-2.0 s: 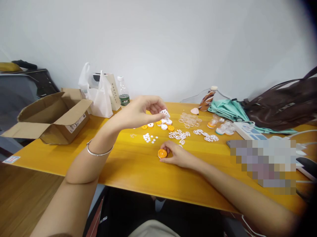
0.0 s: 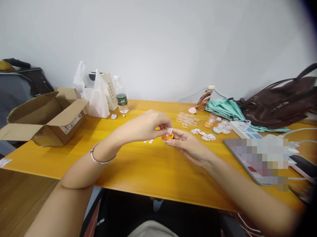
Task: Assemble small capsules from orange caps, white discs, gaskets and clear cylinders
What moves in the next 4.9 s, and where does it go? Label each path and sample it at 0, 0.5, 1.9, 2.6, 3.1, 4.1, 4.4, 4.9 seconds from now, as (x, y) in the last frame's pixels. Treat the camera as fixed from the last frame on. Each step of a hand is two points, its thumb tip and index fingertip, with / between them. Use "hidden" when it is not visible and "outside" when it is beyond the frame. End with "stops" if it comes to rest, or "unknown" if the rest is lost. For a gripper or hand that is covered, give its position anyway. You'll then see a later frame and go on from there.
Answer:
white printed figure insert: (169, 130) (166, 140) (167, 144) (164, 144) (165, 144) (164, 137) stops
orange cap with white base: (167, 137) (165, 147) (166, 151) (163, 149) (165, 151) (164, 143) stops
left hand: (169, 131)/(170, 132) (166, 140)/(166, 141) (163, 153)/(167, 147) (162, 155)/(163, 147) (163, 156)/(166, 147) (165, 147)/(167, 140) (167, 148)/(170, 143) (166, 145)/(170, 140)
right hand: (167, 141)/(161, 129) (166, 148)/(161, 142) (169, 156)/(161, 145) (164, 157)/(160, 147) (165, 157)/(161, 150) (184, 125)/(184, 126) (185, 124)/(184, 119) (185, 119)/(184, 115)

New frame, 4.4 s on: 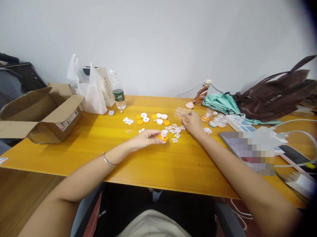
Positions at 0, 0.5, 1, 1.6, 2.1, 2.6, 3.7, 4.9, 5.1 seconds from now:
white printed figure insert: (164, 133) (163, 131) (165, 135) (164, 136) (165, 136) (160, 130) (167, 155) (164, 153) (164, 155)
orange cap with white base: (163, 138) (162, 137) (164, 141) (163, 142) (163, 143) (159, 136) (168, 166) (166, 162) (166, 163)
clear plastic cylinder: (181, 115) (179, 111) (165, 134) (164, 135) (166, 135) (160, 129) (167, 155) (164, 153) (164, 155)
left hand: (165, 142)/(168, 137) (164, 139)/(168, 134) (165, 143)/(167, 131) (163, 144)/(165, 131) (164, 145)/(165, 132) (161, 138)/(156, 134) (166, 155)/(170, 147) (161, 152)/(162, 148) (164, 156)/(161, 152)
right hand: (182, 119)/(181, 114) (182, 114)/(181, 110) (168, 132)/(166, 127) (166, 137)/(163, 131) (164, 138)/(166, 133) (159, 140)/(156, 131) (171, 166)/(167, 160) (167, 162)/(162, 155) (165, 164)/(163, 155)

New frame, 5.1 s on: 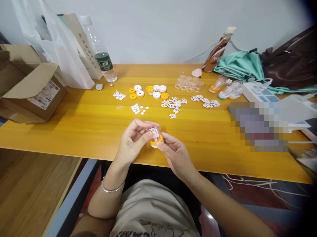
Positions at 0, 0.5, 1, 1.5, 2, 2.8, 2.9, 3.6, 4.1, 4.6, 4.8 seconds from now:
orange cap with white base: (157, 142) (157, 142) (160, 141) (161, 141) (157, 143) (157, 144) (157, 143) (158, 143) (159, 143) (156, 149) (157, 147)
left hand: (154, 134)/(151, 129) (153, 135)/(152, 128) (158, 137)/(150, 135) (157, 137)/(152, 134) (151, 131)/(153, 128) (157, 137)/(152, 132) (153, 132)/(154, 131) (155, 136)/(154, 130) (158, 140)/(152, 134) (152, 139)/(152, 132) (153, 137)/(158, 123)
right hand: (156, 143)/(154, 133) (156, 145)/(157, 135) (154, 147)/(160, 136) (155, 146)/(162, 137) (157, 143)/(157, 140) (152, 148)/(162, 141) (154, 146)/(162, 140) (155, 144)/(161, 140) (154, 147)/(164, 139) (157, 151)/(159, 146) (158, 149)/(159, 143)

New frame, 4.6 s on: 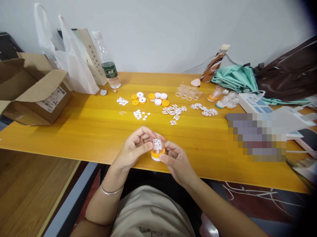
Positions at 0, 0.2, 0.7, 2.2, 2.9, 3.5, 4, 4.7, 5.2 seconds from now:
white printed figure insert: (157, 144) (158, 142) (157, 140) (160, 138) (158, 139) (159, 139) (158, 143) (155, 137) (154, 138)
orange cap with white base: (158, 154) (159, 152) (161, 149) (162, 150) (160, 150) (161, 149) (161, 152) (156, 146) (157, 145)
clear plastic cylinder: (157, 144) (158, 141) (157, 140) (160, 138) (157, 138) (159, 138) (157, 143) (155, 136) (154, 136)
left hand: (154, 144)/(154, 137) (155, 142)/(159, 129) (160, 145)/(159, 136) (159, 143)/(156, 124) (158, 142)/(152, 123) (158, 141)/(160, 126) (157, 144)/(157, 128) (159, 146)/(153, 128) (161, 147)/(152, 131)
right hand: (158, 156)/(160, 151) (159, 154)/(160, 148) (156, 153)/(165, 146) (160, 149)/(162, 146) (161, 149)/(159, 144) (162, 148)/(158, 142) (160, 152)/(159, 146) (163, 146)/(162, 140) (162, 147)/(155, 146)

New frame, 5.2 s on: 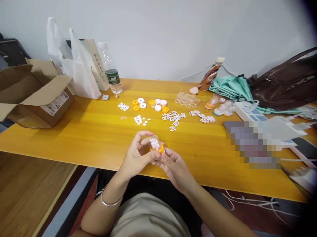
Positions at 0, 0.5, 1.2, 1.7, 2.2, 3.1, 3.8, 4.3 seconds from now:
white printed figure insert: (155, 144) (155, 144) (157, 148) (173, 147) (242, 88) hidden hidden hidden
orange cap with white base: (158, 151) (158, 153) (159, 160) (164, 148) (232, 90) (213, 101) hidden hidden
clear plastic cylinder: (154, 142) (155, 143) (157, 148) (173, 147) (242, 88) (219, 98) hidden hidden
left hand: (161, 153)/(153, 136) (159, 151)/(157, 137) (158, 151)/(158, 144) (148, 159)/(147, 138) (149, 159)/(148, 140) unknown
right hand: (162, 153)/(155, 152) (164, 149)/(154, 154) (163, 151)/(155, 157) (167, 149)/(166, 143) (233, 89)/(237, 86) (217, 97)/(219, 98) (199, 128)/(209, 114) (192, 160)/(199, 145)

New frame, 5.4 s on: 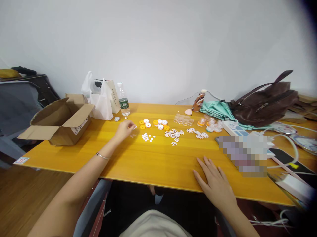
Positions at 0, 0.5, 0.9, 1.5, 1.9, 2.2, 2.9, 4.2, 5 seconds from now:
small white disc: (135, 126) (159, 155) (159, 155) (159, 155) hidden hidden hidden hidden hidden
large white disc with center hole: (148, 125) (148, 125) (149, 125) (158, 146) (160, 155) (163, 157) stops
left hand: (136, 126)/(135, 128) (158, 145)/(158, 145) (150, 126)/(146, 124) (158, 149)/(159, 145) (160, 159)/(160, 154) (162, 164)/(164, 153) (132, 136)/(133, 137) (164, 154)/(162, 156) (164, 154)/(163, 155)

